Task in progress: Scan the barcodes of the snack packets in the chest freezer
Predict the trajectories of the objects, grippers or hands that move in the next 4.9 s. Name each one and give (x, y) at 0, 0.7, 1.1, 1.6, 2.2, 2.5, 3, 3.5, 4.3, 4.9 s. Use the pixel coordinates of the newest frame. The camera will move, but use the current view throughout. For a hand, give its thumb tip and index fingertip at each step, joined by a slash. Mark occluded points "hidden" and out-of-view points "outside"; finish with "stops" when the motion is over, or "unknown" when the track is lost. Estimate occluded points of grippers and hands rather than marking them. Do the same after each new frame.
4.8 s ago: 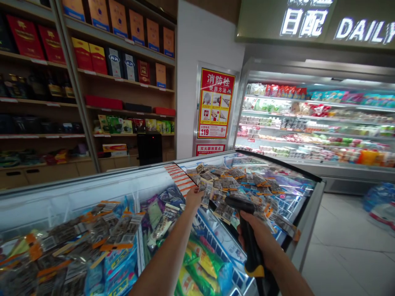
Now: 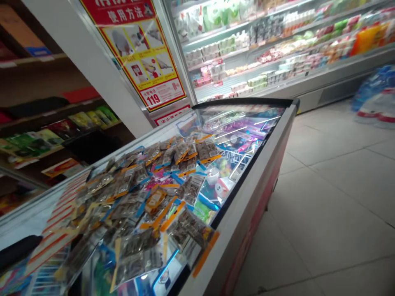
clear snack packet with tan edges: hidden hidden (75, 251) (28, 255) (29, 230) (27, 232) (50, 222) (46, 225) (33, 225) (34, 225)

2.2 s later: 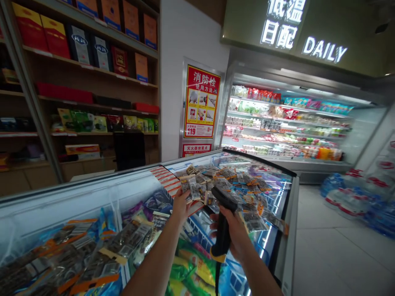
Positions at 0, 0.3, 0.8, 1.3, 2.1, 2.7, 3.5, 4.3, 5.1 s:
black and yellow barcode scanner: (223, 222) (227, 239) (230, 249) (228, 254) (221, 246) (226, 247) (218, 216) (208, 197) (221, 221)
clear snack packet with tan edges: (193, 189) (194, 189) (194, 190) (193, 190) (183, 188) (183, 189) (180, 190) (180, 185) (174, 190)
left hand: (193, 190)/(190, 185) (192, 189)/(191, 185) (192, 190)/(192, 186) (189, 191)/(192, 187) (180, 187)/(182, 184) (180, 189)/(182, 185) (175, 189)/(175, 182) (182, 196)/(176, 179) unknown
right hand: (221, 205)/(218, 208) (220, 219)/(215, 227) (223, 227)/(221, 237) (221, 227)/(218, 237) (215, 220)/(212, 230) (220, 216)/(212, 226) (213, 192)/(207, 200) (203, 184)/(201, 193) (214, 201)/(212, 210)

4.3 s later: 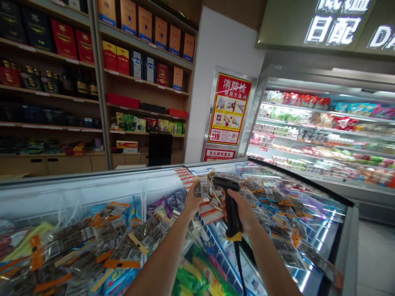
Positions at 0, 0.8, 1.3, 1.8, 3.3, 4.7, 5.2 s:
black and yellow barcode scanner: (231, 207) (246, 240) (265, 243) (286, 248) (256, 236) (260, 235) (255, 259)
clear snack packet with tan edges: (202, 188) (195, 193) (191, 196) hidden (164, 218) stops
clear snack packet with tan edges: hidden hidden hidden hidden (232, 224) (231, 200) (211, 191)
right hand: (227, 193)/(224, 202) (239, 214)/(235, 224) (258, 218)/(256, 227) (278, 223)/(273, 230) (255, 215)/(248, 217) (258, 218)/(259, 216) (250, 237)/(240, 235)

